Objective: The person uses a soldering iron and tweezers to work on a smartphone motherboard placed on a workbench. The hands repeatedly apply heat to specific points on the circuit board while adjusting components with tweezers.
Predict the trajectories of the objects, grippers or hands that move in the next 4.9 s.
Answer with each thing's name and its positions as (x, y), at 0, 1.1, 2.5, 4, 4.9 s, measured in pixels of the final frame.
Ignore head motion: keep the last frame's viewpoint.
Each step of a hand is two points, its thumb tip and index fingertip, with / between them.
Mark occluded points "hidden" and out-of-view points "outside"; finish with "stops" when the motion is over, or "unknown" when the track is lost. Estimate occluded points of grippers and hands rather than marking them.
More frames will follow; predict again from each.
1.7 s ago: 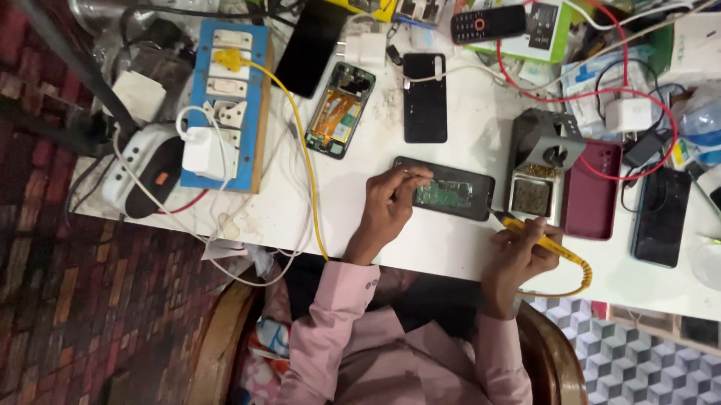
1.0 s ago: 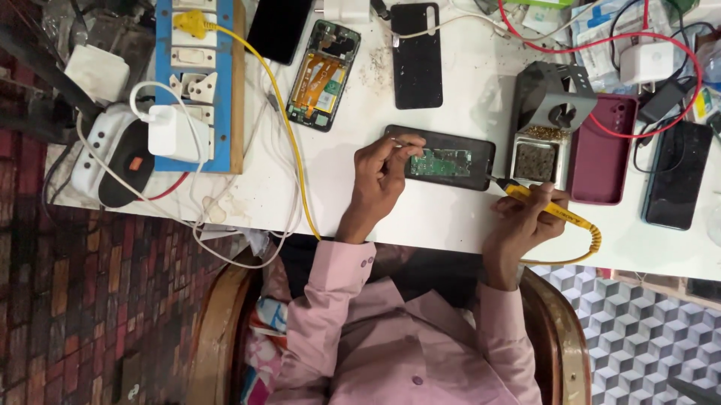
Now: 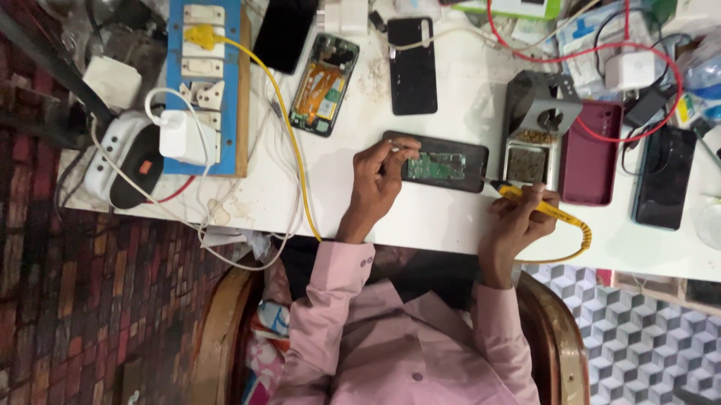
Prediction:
right hand: (542, 188)/(525, 194) (547, 194)/(531, 199) (548, 195)/(532, 199) (546, 198)/(528, 202) (551, 193)/(542, 198)

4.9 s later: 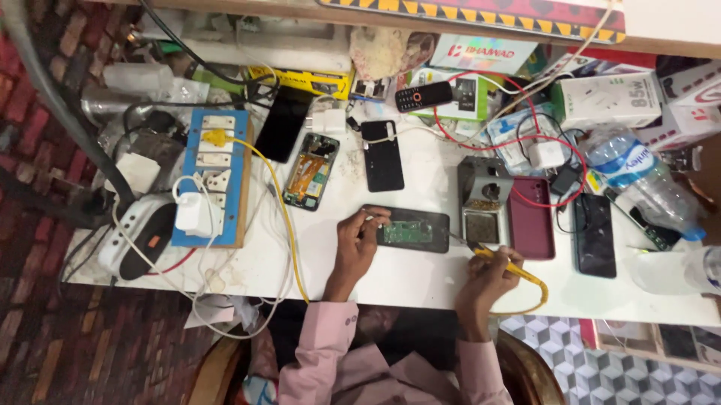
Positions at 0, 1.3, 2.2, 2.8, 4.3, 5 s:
yellow soldering iron: (489, 255) (481, 251) (477, 250) (476, 251) (468, 247) (466, 245)
metal tweezers: (373, 219) (362, 216) (354, 209) stops
left hand: (374, 219)/(385, 215) (365, 214)/(375, 211) (357, 207)/(361, 200) (357, 209)/(361, 203) (358, 211)/(367, 211) (357, 212)/(366, 210)
right hand: (505, 247)/(499, 252) (493, 241)/(492, 248) (490, 242)/(490, 251) (489, 241)/(489, 251) (480, 236)/(479, 246) (479, 237)/(473, 246)

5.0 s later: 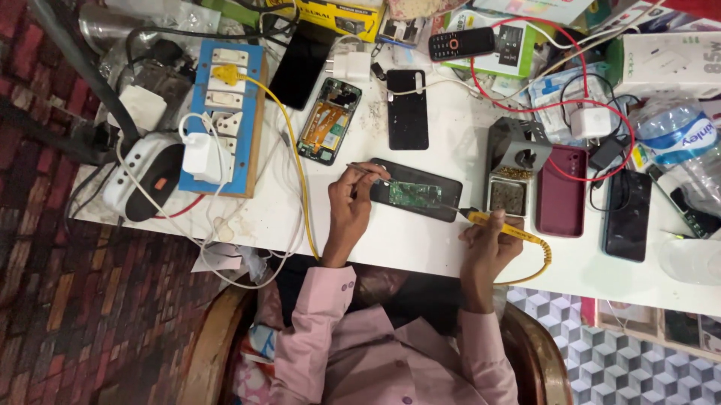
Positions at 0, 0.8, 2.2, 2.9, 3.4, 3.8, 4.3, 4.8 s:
yellow soldering iron: (484, 219) (488, 222) (489, 224) (485, 221) (483, 222) (485, 224) (483, 227) (491, 237)
right hand: (500, 212)/(492, 222) (506, 212)/(495, 221) (510, 216)/(498, 225) (501, 213)/(492, 218) (499, 214)/(491, 220) (499, 217)/(490, 222) (499, 221)/(488, 229) (512, 230)/(500, 236)

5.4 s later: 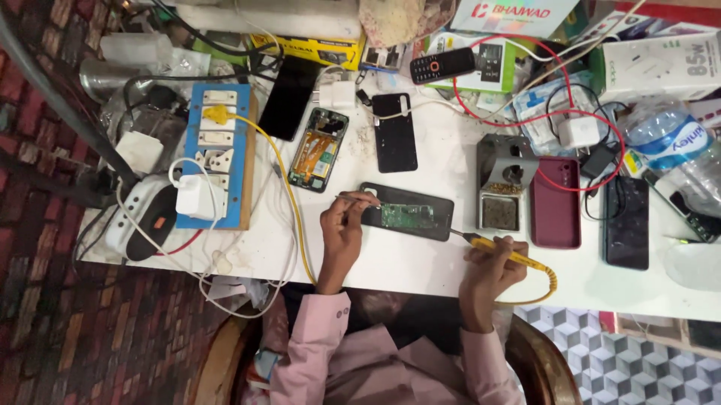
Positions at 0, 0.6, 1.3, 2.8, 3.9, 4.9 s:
yellow soldering iron: (488, 245) (485, 244) (492, 244) (504, 250) (504, 250) (496, 247)
right hand: (509, 240)/(498, 247) (504, 235)/(494, 243) (514, 235)/(503, 244) (529, 245)/(517, 250) (529, 244)/(514, 251) (522, 239)/(509, 247)

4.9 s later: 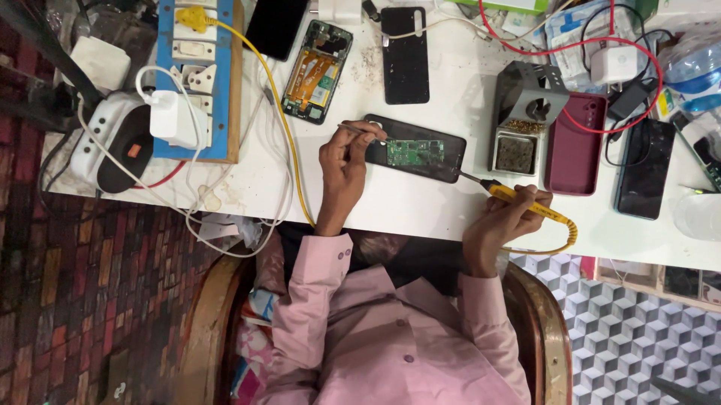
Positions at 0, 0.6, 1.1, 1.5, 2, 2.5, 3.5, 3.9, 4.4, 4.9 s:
yellow soldering iron: (507, 195) (514, 197) (513, 198) (522, 199) (520, 201) (508, 200) (498, 192) stops
metal tweezers: (363, 132) (363, 129) (364, 132) (369, 133) (356, 131) (355, 137) (347, 141) (332, 144) (356, 148) (364, 148)
green circuit board: (416, 153) (416, 153) (416, 153) (419, 151) (414, 150) (412, 152) (398, 152) (399, 157) (410, 154) (411, 154)
left hand: (369, 131)/(377, 131) (367, 131)/(376, 131) (366, 133)/(376, 134) (367, 133)/(376, 140) (360, 130)/(366, 133) (356, 133)/(363, 135) (352, 139)/(361, 139) (328, 138)/(336, 136) (353, 140)/(362, 143) (363, 140)/(373, 139)
right hand: (537, 187)/(520, 195) (544, 197)/(529, 202) (538, 193)/(525, 198) (558, 207)/(537, 197) (555, 204)/(534, 207) (541, 196)/(523, 206) (530, 184)/(512, 194) (531, 187)/(510, 194) (536, 188)/(513, 194) (537, 189)/(516, 200)

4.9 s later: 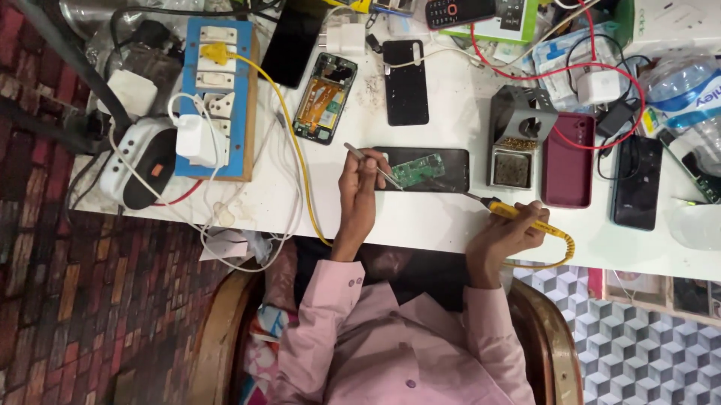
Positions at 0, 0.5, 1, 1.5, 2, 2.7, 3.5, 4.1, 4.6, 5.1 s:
yellow soldering iron: (507, 210) (505, 212) (504, 209) (504, 212) (503, 212) (516, 207) (517, 212) (520, 211) (526, 217) (517, 220)
metal tweezers: (374, 166) (370, 162) (360, 160) (374, 168) (357, 177) (406, 175) (403, 173) (405, 163) (381, 148) (387, 159)
left hand: (374, 159)/(383, 159) (371, 159)/(379, 157) (359, 156)/(370, 156) (381, 164)/(392, 164) (350, 156)/(371, 157) (407, 193)/(396, 186) (406, 192)/(397, 170) (406, 193)/(395, 163) (385, 136)/(396, 131) (374, 144)/(387, 140)
right hand: (540, 205)/(520, 215) (536, 202)/(518, 214) (534, 202)/(515, 210) (536, 203)/(515, 213) (536, 203)/(516, 214) (553, 209)/(531, 214) (556, 213)/(534, 217) (559, 214)/(536, 218) (562, 213)/(538, 219) (551, 215)/(535, 225)

